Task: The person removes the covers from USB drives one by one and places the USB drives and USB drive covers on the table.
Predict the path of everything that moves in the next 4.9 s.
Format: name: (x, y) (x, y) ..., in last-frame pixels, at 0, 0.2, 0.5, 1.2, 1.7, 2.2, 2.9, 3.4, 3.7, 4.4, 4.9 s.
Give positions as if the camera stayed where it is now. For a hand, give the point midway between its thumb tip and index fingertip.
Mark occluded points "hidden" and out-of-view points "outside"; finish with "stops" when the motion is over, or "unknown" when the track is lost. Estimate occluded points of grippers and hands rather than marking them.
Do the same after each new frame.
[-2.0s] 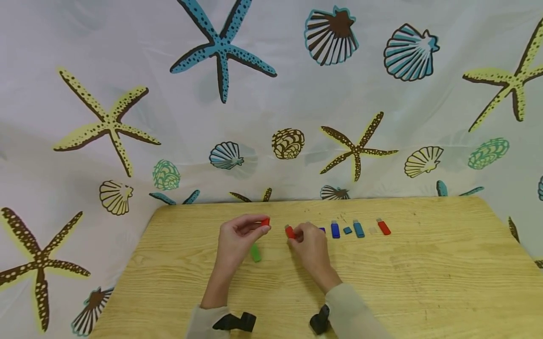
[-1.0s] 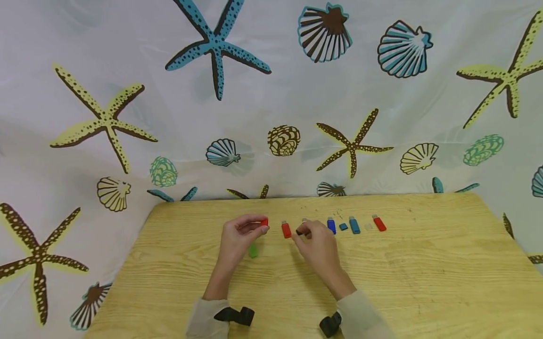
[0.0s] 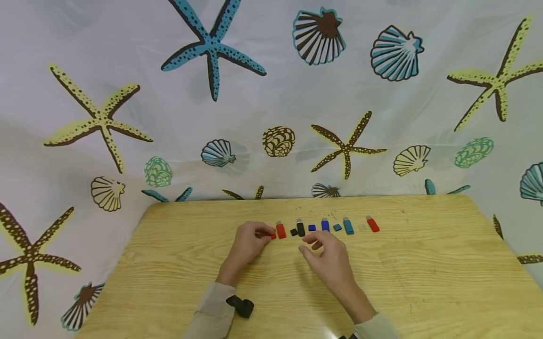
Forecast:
green USB drive: (247, 251) (247, 251) (247, 251) (247, 251) (247, 248) (251, 251) (275, 242) (303, 240) (315, 241) (322, 244) (321, 246)
green USB cap: (245, 243) (245, 243) (245, 243) (245, 243) (244, 243) (243, 248) (263, 239) (291, 238) (304, 240) (310, 242) (309, 244)
left hand: (259, 228) (259, 228) (254, 226) (227, 222) (216, 227) (214, 230) (246, 229) (271, 229) (286, 231) (294, 235) (294, 237)
right hand: (284, 237) (280, 238) (271, 238) (243, 239) (233, 238) (237, 242) (256, 235) (281, 234) (293, 236) (302, 238) (303, 240)

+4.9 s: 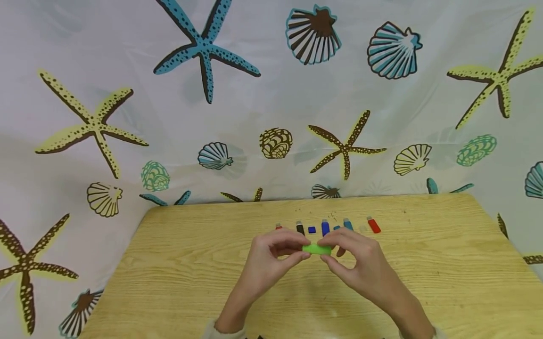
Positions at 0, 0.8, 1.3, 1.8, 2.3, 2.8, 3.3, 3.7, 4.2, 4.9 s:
green USB drive: (320, 250) (318, 250) (321, 252) (319, 252) (350, 234) (330, 239) (289, 232) (271, 230) (261, 230) (258, 231)
green USB cap: (306, 249) (304, 249) (307, 252) (306, 251) (270, 233) (247, 224) (233, 222) (227, 221) (224, 222) (222, 221)
left hand: (292, 241) (290, 241) (292, 243) (291, 243) (259, 227) (239, 219) (225, 217) (220, 217) (216, 217) (214, 216)
right hand: (301, 243) (305, 245) (301, 246) (302, 247) (330, 231) (313, 234) (276, 229) (258, 226) (249, 226) (244, 232)

